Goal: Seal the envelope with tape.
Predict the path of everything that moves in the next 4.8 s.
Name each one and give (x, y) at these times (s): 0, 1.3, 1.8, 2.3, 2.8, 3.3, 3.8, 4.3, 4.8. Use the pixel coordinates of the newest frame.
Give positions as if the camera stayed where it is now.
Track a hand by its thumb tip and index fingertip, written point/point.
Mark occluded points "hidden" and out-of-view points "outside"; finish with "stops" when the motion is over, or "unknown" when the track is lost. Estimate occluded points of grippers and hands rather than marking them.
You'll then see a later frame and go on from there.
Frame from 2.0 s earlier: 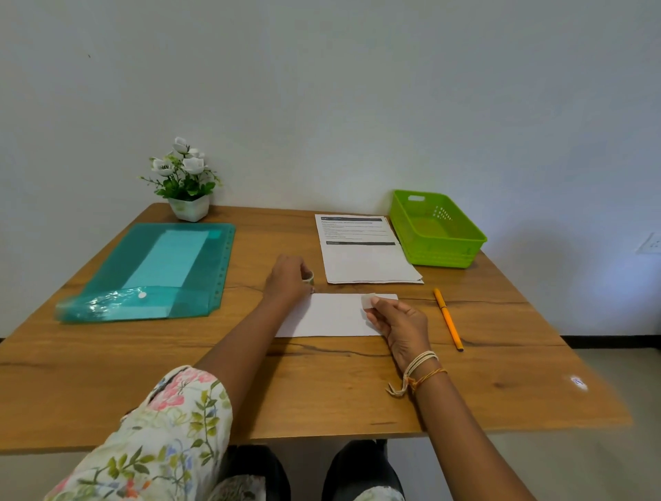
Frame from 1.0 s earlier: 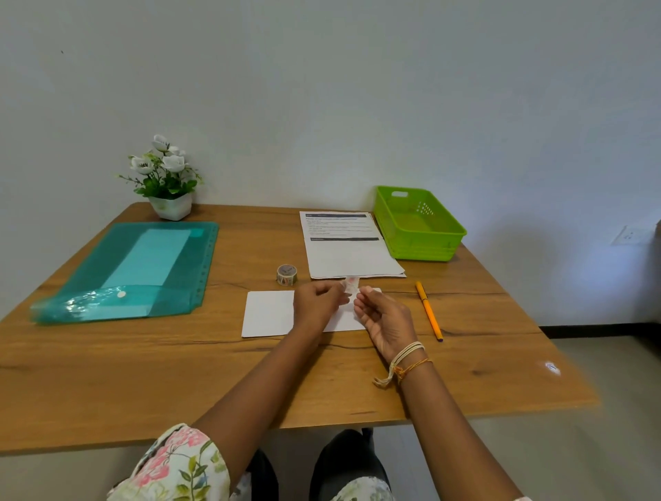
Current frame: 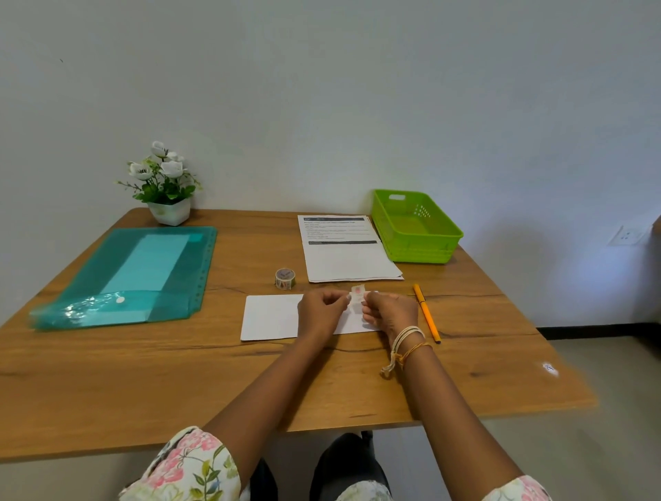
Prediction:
small piece of patterned tape: (357, 293) (379, 293) (377, 297) stops
left hand: (346, 294)/(346, 291) (363, 302)/(363, 289) (363, 307)/(372, 290) (363, 308)/(373, 292) (362, 306)/(371, 291) (361, 309)/(366, 287) stops
right hand: (364, 298)/(363, 300) (384, 291)/(375, 284) (381, 294)/(379, 289) (374, 299)/(376, 288) (375, 300)/(369, 297) (377, 303)/(376, 286) (373, 312)/(382, 287) (377, 318)/(378, 295) (377, 319)/(377, 297)

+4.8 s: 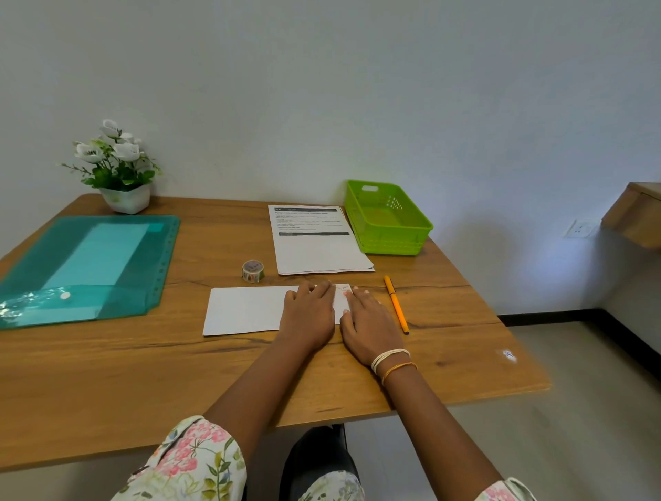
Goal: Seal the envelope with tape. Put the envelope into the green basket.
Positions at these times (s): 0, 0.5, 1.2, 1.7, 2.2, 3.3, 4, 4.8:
patterned tape roll: (253, 271) (253, 271) (253, 271) (253, 271) (253, 271) (253, 271) (230, 256) (211, 247)
small piece of patterned tape: (346, 292) (335, 288) (304, 256) (282, 208) hidden hidden hidden hidden
white envelope: (280, 309) (281, 320) (309, 312) (323, 250) (382, 206) (389, 218) stops
printed paper sheet: (316, 239) (316, 239) (316, 239) (316, 239) (316, 239) (316, 239) (311, 232) (282, 227)
left hand: (332, 303)/(333, 279) (317, 307)/(296, 281) (301, 282)/(288, 284) (307, 238)/(299, 237) (373, 229)/(368, 223) (315, 244)/(322, 235) (235, 264)/(234, 247) (232, 263)/(229, 245)
right hand: (347, 312)/(348, 290) (350, 307)/(343, 284) (344, 289)/(342, 284) (351, 279)/(349, 275) (397, 221)/(397, 218) (351, 238)/(353, 230) (286, 267)/(294, 272) (326, 255)/(318, 257)

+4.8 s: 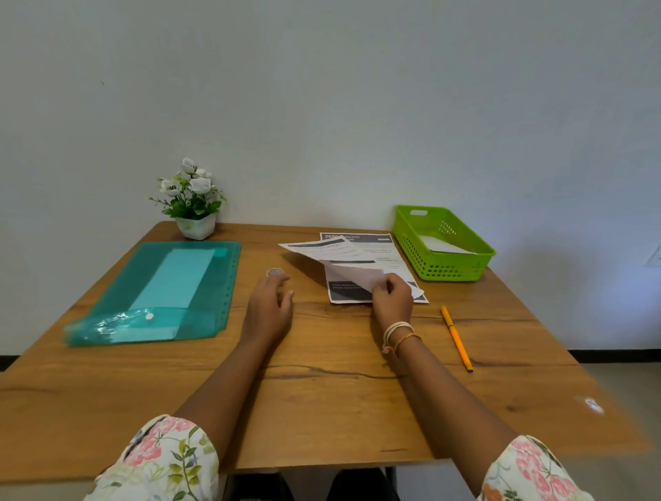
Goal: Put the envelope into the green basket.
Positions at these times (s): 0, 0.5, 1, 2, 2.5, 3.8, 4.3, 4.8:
printed paper sheet: (344, 258) (333, 325) (337, 353) (347, 348) (357, 349) (345, 355) (351, 348) (350, 349)
left hand: (291, 290)/(288, 272) (241, 280)/(276, 296) (275, 320)/(268, 295) (268, 312)/(266, 291) (307, 343)/(311, 327) (290, 329)/(295, 313) (298, 322)/(288, 290) (329, 341)/(329, 316)
right hand: (381, 284)/(374, 285) (410, 321)/(396, 317) (350, 328)/(346, 326) (350, 342)/(361, 318) (357, 334)/(358, 318) (299, 356)/(292, 357) (328, 340)/(316, 336) (352, 324)/(350, 335)

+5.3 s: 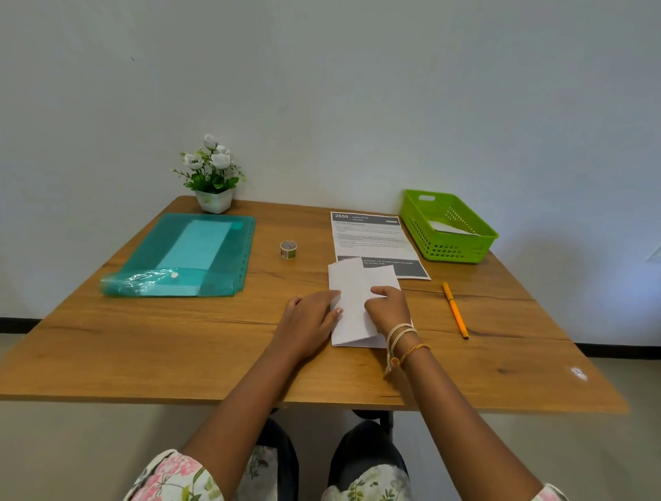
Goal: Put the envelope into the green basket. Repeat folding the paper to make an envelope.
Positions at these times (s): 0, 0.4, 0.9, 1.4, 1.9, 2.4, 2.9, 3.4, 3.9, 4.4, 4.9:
printed paper sheet: (362, 301) (372, 300) (366, 298) (360, 285) (356, 299) (352, 310) (347, 306) (349, 307) (347, 307) (348, 305) (367, 289)
left hand: (339, 305)/(338, 288) (339, 310)/(340, 295) (326, 306)/(327, 285) (330, 302)/(328, 278) (341, 310)/(346, 287) (339, 311)/(339, 289) (329, 306)/(322, 282) (327, 307)/(319, 281) (333, 309)/(331, 285) (329, 307)/(311, 281) (298, 306)/(298, 292)
right hand: (370, 303)/(372, 288) (358, 308)/(367, 303) (338, 324)/(356, 303) (369, 294)/(364, 290) (390, 312)/(388, 299) (388, 301)/(378, 291) (353, 311)/(360, 288) (369, 311)/(379, 290) (361, 313)/(366, 290) (368, 312)/(381, 292) (352, 293)/(365, 278)

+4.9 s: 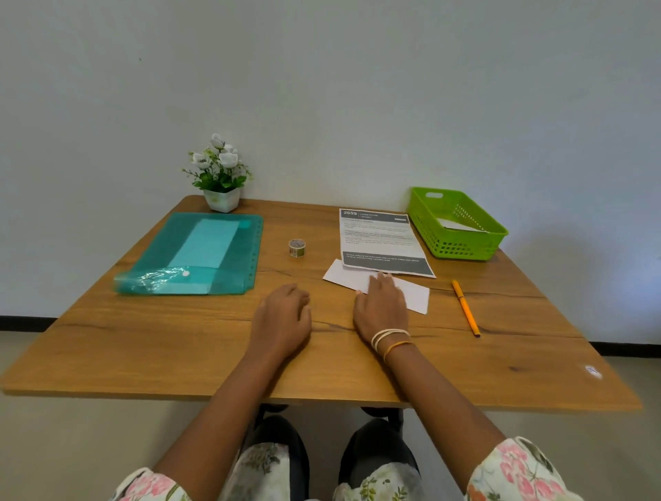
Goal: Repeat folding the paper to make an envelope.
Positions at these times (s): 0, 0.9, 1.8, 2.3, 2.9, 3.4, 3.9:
teal plastic folder: (200, 253) (226, 251) (249, 263) stops
white envelope with yellow strip: hidden hidden hidden hidden (253, 262) (246, 262) (289, 247)
left hand: (307, 304)/(307, 289) (236, 296)/(242, 285) (247, 301)/(238, 285) (228, 290)/(228, 286) (227, 287)/(229, 284) (225, 287)/(228, 282) (230, 291)/(231, 288)
right hand: (361, 290)/(373, 275) (263, 283)/(267, 261) (295, 310)/(279, 293) (281, 290)/(283, 281) (281, 296)/(273, 291) (266, 295)/(279, 286) (319, 224)/(315, 217)

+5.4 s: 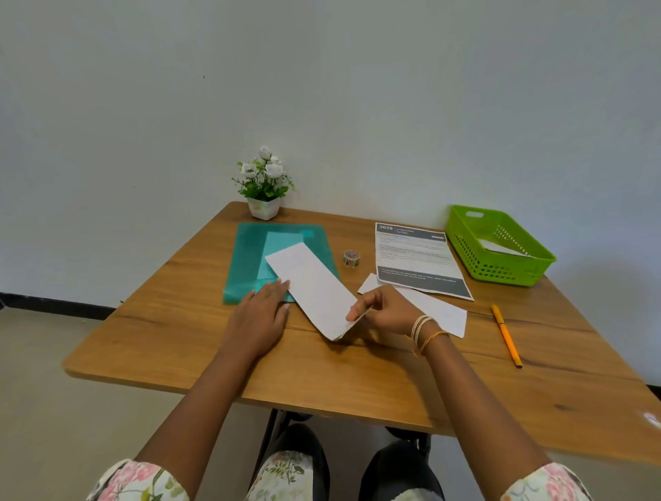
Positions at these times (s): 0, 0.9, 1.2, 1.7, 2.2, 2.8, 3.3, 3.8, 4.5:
printed paper sheet: (416, 304) (416, 304) (414, 304) (413, 310) (419, 324) (430, 341) (422, 339) (392, 328) (376, 327)
teal plastic folder: (277, 258) (258, 258) stops
white envelope with yellow strip: (315, 288) (328, 288) (335, 290) (327, 289) (327, 288) (320, 280) (319, 280) (333, 283) (333, 283)
left hand: (286, 302)/(286, 278) (304, 305)/(297, 281) (372, 318)/(368, 301) (373, 325)/(363, 303) (370, 323)/(362, 301) (355, 309)/(355, 306) (351, 308)/(351, 305) (362, 312)/(358, 306) (363, 317)/(361, 314)
right hand: (363, 318)/(348, 321) (342, 313)/(361, 300) (395, 297)/(393, 288) (413, 306)/(420, 307) (406, 324)/(424, 319) (415, 335)/(418, 315) (411, 345)/(418, 343) (374, 322)/(388, 322) (374, 316)/(378, 313)

